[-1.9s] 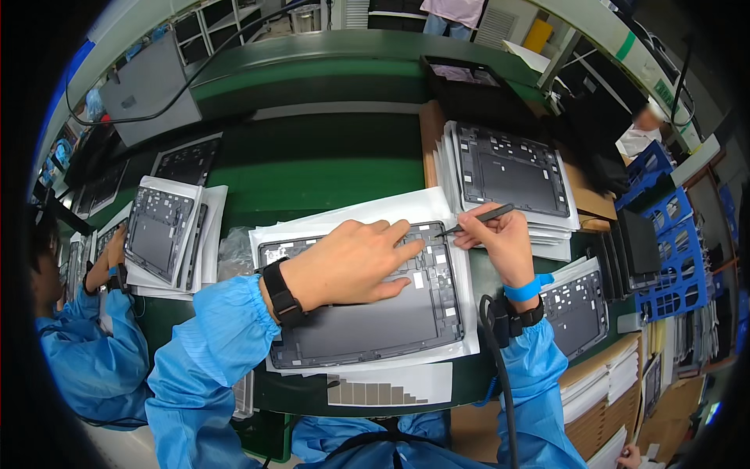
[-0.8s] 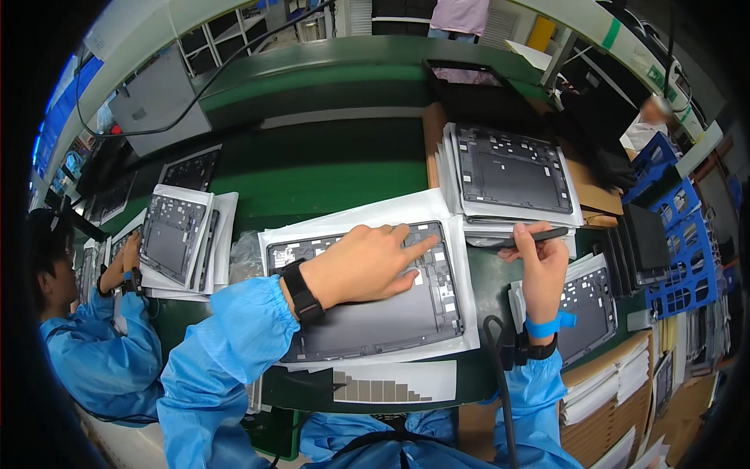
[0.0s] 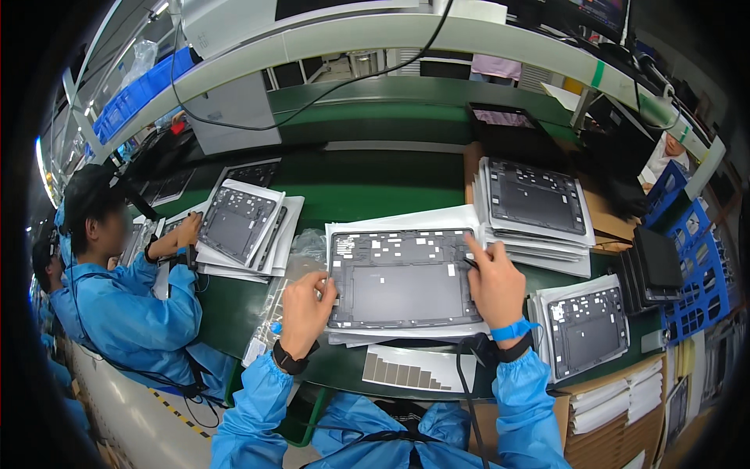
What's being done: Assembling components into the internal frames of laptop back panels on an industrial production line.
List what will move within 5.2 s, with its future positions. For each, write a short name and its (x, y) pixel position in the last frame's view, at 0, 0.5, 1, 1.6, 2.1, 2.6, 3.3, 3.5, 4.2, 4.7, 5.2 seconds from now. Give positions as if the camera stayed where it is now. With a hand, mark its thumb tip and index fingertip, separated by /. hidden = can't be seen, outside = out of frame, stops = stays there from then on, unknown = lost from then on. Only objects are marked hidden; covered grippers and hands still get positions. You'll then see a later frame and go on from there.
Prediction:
black tweezers: (471, 263) (481, 260) (499, 254) (504, 231) (542, 353) (458, 382) (422, 370) (416, 371) (525, 260) (517, 249) (513, 250)
gray laptop back panel on white foam sheet: (404, 279) (408, 276) (409, 272) (395, 188) (370, 179) (359, 181) stops
left hand: (334, 283)/(329, 277) (335, 277)/(328, 268) (330, 281)/(326, 279) (321, 169)/(332, 174) (340, 171)/(345, 171) (338, 379)/(345, 361) (379, 403)/(390, 376) (376, 403)/(388, 376) (376, 374)/(398, 348) (442, 274)/(461, 248) (448, 274)/(471, 248)
right hand: (477, 268)/(471, 244) (478, 259)/(482, 242) (482, 250)/(490, 243) (530, 212)/(512, 202) (536, 347)/(533, 352) (451, 386)/(455, 373) (408, 371)/(415, 369) (404, 369)/(410, 367) (520, 258)/(519, 258) (507, 247)/(506, 246) (503, 246)/(503, 247)

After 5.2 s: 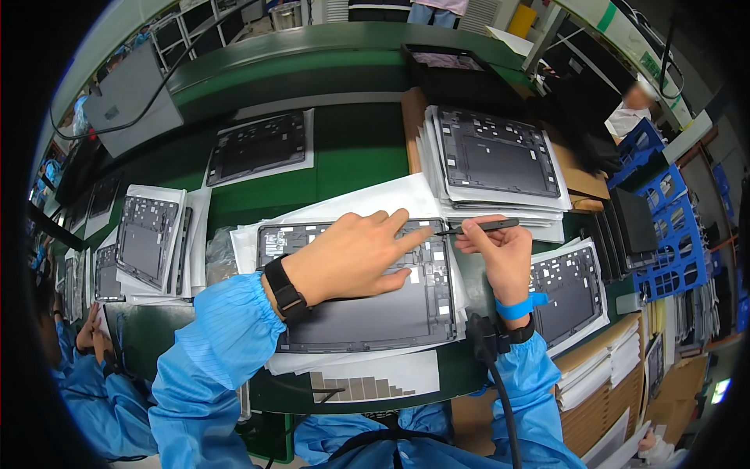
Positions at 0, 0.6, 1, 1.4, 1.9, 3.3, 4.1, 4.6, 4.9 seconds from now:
black tweezers: (479, 227) (538, 221) (466, 258) (458, 251) (492, 256) (376, 371) (365, 378) stops
gray laptop back panel on white foam sheet: (357, 287) (357, 287) (354, 283) (349, 280) (293, 153) (261, 164) stops
left hand: (399, 269)/(426, 231) (406, 269)/(425, 231) (256, 306)/(242, 286) (260, 297)/(251, 297) (212, 163)/(222, 163) (336, 412)/(333, 382) stops
right hand: (466, 224)/(465, 222) (520, 216)/(511, 227) (445, 256)/(453, 248) (448, 240)/(456, 233) (479, 235)/(456, 242) (367, 374)/(375, 365) (358, 378)/(364, 371) stops

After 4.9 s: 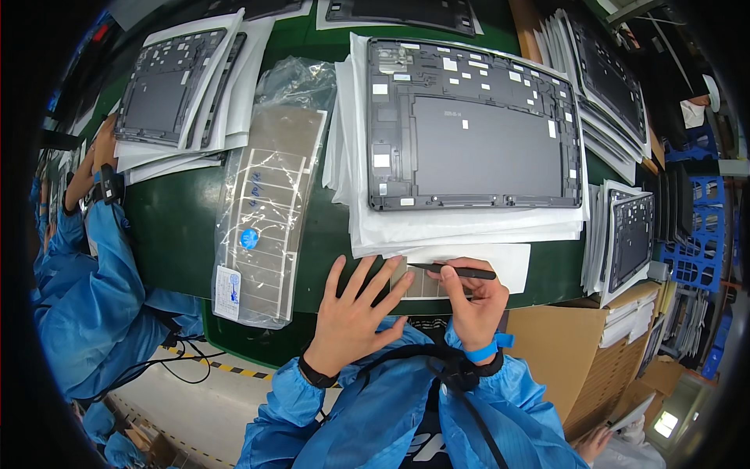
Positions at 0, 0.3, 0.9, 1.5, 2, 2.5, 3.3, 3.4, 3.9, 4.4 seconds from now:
black tweezers: (454, 271) (462, 266) (452, 271) (459, 265) (500, 271) (612, 115) (585, 105) (585, 104) (583, 99) (631, 123)
left hand: (400, 318)/(410, 277) (399, 317)/(409, 277) (400, 318)/(409, 277) (395, 318)/(408, 277) (399, 318)/(413, 265) (535, 159)/(566, 125) (529, 115)/(546, 90) (529, 115)/(547, 90) (524, 116)/(541, 94) (547, 113)/(559, 81)
right hand: (445, 272)/(449, 264) (455, 268)/(458, 257) (445, 273)/(448, 262) (454, 264)/(454, 257) (497, 272)/(496, 263) (613, 111)/(607, 109) (585, 100)/(580, 98) (585, 101)/(579, 98) (581, 94)/(577, 95) (623, 121)/(612, 124)

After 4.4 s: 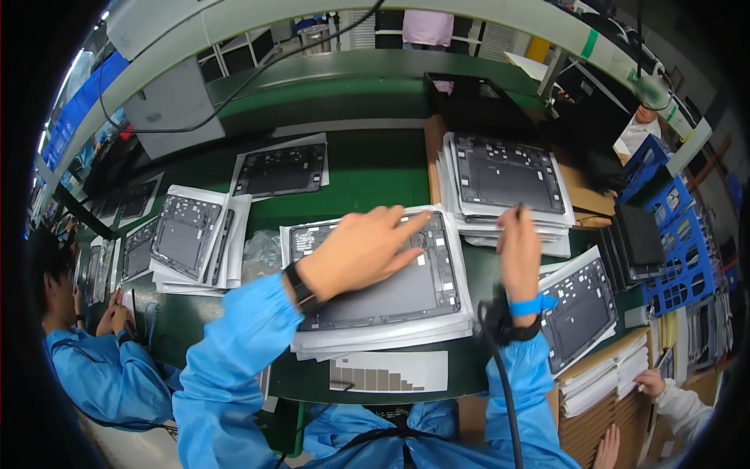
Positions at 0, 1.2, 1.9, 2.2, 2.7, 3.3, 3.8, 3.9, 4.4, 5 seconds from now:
black tweezers: (519, 212) (504, 325) (445, 382) (394, 405) (384, 370) (380, 366) (377, 364) (375, 365) (401, 366) (478, 223)
gray laptop back panel on white foam sheet: (375, 272) (341, 162) (355, 172) stops
left hand: (411, 249)/(420, 219) (291, 150)/(288, 146) (306, 387)/(310, 378) (370, 418)/(366, 405) (363, 406)/(362, 382) (362, 409)/(363, 383) (362, 409)/(363, 384) (360, 409)/(362, 383) (356, 406)/(357, 381) (397, 259)/(408, 239)
right hand: (508, 216)/(502, 222) (535, 304)/(507, 316) (446, 389)/(443, 377) (390, 412)/(386, 399) (380, 372)/(383, 364) (373, 368)/(377, 361) (374, 367)/(376, 359) (371, 368)/(374, 361) (391, 372)/(394, 363) (477, 221)/(475, 219)

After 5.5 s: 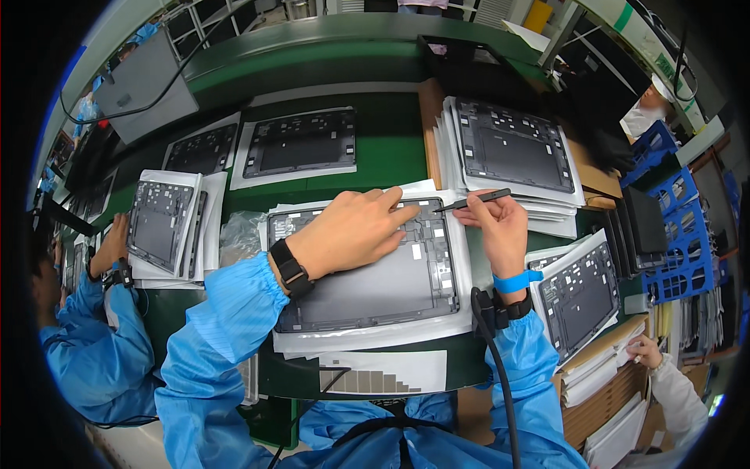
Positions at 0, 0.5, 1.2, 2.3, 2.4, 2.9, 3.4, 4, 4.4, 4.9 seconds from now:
black tweezers: (473, 200) (471, 199) (453, 253) (549, 303) (547, 317) (548, 322) (529, 344) (391, 369) (375, 360) (370, 369)
gray laptop back panel on white foam sheet: (363, 266) (363, 266) (360, 260) (317, 120) (319, 132) (359, 145) (328, 152) stops
left hand: (398, 234)/(413, 210) (409, 234)/(426, 210) (277, 292)/(266, 279) (253, 114)/(263, 114) (273, 114)/(281, 115) (307, 137)/(301, 139) (270, 148)/(274, 136) (365, 407)/(364, 380) stops
right hand: (472, 197)/(470, 195) (472, 194)/(470, 195) (453, 244)/(455, 235) (582, 281)/(549, 279) (585, 298)/(552, 302) (577, 306)/(548, 312) (514, 345)/(519, 335) (379, 374)/(383, 362) (361, 363)/(368, 359) (354, 369)/(361, 363)

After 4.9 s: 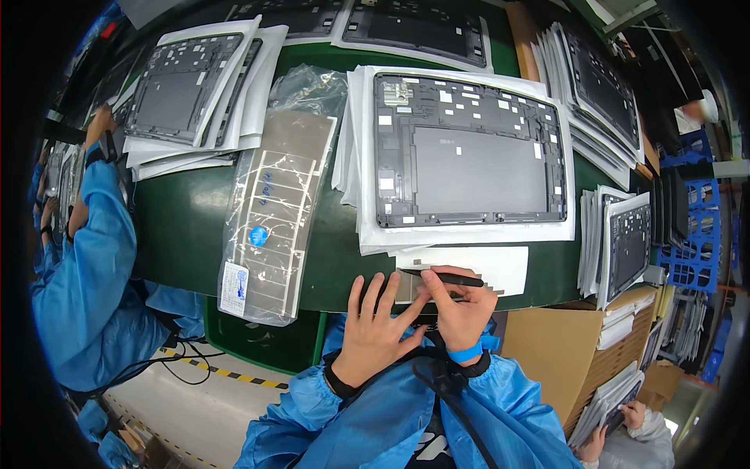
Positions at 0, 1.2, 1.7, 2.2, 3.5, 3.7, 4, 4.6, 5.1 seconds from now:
black tweezers: (445, 277) (577, 123) (571, 121) (570, 118) (577, 176) (588, 177) (598, 192) (601, 214) (607, 266)
gray laptop back panel on white foam sheet: (470, 151) (470, 151) (470, 151) (470, 151) (473, 147) (475, 149) (475, 144) outside (428, 42)
left hand: (418, 327)/(426, 295) (505, 136)/(520, 114) (511, 134)/(517, 118) (509, 131)/(528, 115) (367, 196)/(354, 191) (365, 196)/(348, 188) (385, 167)/(387, 147) outside (386, 21)/(382, 31)
right hand: (427, 275)/(432, 269) (569, 114)/(565, 116) (564, 115)/(558, 113) (563, 113)/(560, 114) (567, 158)/(568, 156) (564, 158)/(571, 147) (579, 164)/(580, 149) (604, 187)/(575, 185) (615, 241)/(596, 239)

